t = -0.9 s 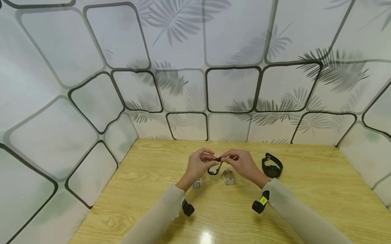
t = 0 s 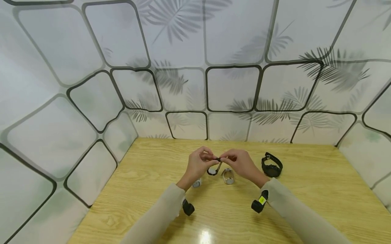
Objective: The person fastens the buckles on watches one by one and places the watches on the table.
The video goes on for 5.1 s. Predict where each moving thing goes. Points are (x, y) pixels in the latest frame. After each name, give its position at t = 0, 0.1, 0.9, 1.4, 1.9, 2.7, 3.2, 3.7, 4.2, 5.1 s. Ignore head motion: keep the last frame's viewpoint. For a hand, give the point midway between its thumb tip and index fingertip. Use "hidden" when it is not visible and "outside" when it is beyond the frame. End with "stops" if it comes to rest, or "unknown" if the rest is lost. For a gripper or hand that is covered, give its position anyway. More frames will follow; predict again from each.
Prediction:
small black watch: (214, 167) (215, 168) (215, 168) (215, 167) (215, 166) (214, 163) (215, 161) (216, 162) (218, 162) (221, 155)
left hand: (216, 158) (216, 159) (216, 159) (215, 158) (215, 158) (211, 156) (209, 153) (212, 153) (217, 161) (220, 154)

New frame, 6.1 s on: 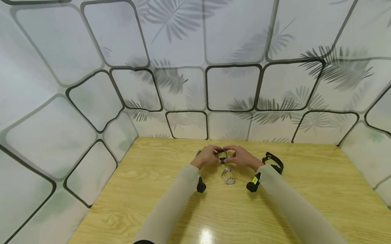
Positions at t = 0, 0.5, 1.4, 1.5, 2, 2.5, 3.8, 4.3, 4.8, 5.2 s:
left hand: (221, 155) (223, 155) (225, 152) (225, 150) (239, 150) (251, 156) (267, 163) stops
right hand: (223, 154) (225, 154) (228, 151) (231, 149) (251, 148) (271, 156) (277, 165) stops

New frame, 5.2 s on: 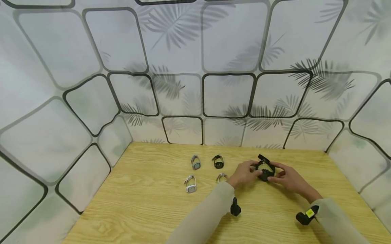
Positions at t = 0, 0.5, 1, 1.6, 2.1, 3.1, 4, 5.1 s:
large black sports watch: (265, 168) (265, 167) (266, 167) (264, 165) (261, 165) (258, 164) (259, 169) (259, 172)
left hand: (260, 167) (259, 165) (259, 166) (257, 164) (252, 164) (249, 164) (251, 168) (249, 164)
right hand: (268, 170) (268, 169) (268, 168) (266, 166) (263, 165) (261, 164) stops

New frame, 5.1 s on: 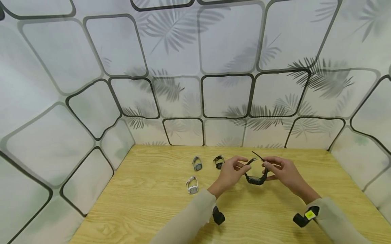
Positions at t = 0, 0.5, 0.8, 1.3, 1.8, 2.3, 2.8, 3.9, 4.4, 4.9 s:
large black sports watch: (256, 171) (256, 173) (255, 173) (254, 176) (254, 174) (253, 174) (251, 175) (250, 176) stops
right hand: (263, 161) (262, 164) (261, 164) (260, 166) (261, 165) (259, 167) (257, 168) (256, 169) (253, 171) (254, 172)

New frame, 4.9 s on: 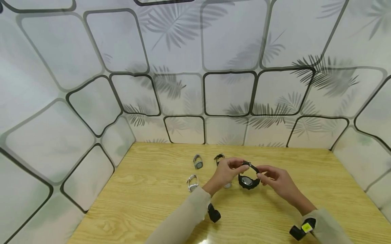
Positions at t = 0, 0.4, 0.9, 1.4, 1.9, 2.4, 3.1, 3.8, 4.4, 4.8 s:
left hand: (248, 165) (250, 169) (248, 168) (248, 167) (248, 167) (249, 169) (249, 169) (253, 170) (246, 173) (250, 169)
right hand: (255, 171) (253, 171) (254, 173) (253, 172) (253, 172) (253, 171) (256, 167) (248, 158) (242, 163) (245, 160)

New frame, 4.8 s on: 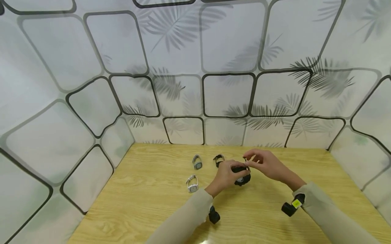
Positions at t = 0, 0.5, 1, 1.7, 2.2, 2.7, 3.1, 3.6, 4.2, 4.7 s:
left hand: (249, 169) (249, 170) (248, 170) (249, 171) (250, 172) (248, 170) (246, 169) (239, 172) stops
right hand: (244, 160) (245, 160) (251, 158) (255, 158) (254, 159) (251, 160) (251, 161) (252, 160) (250, 160) (246, 167)

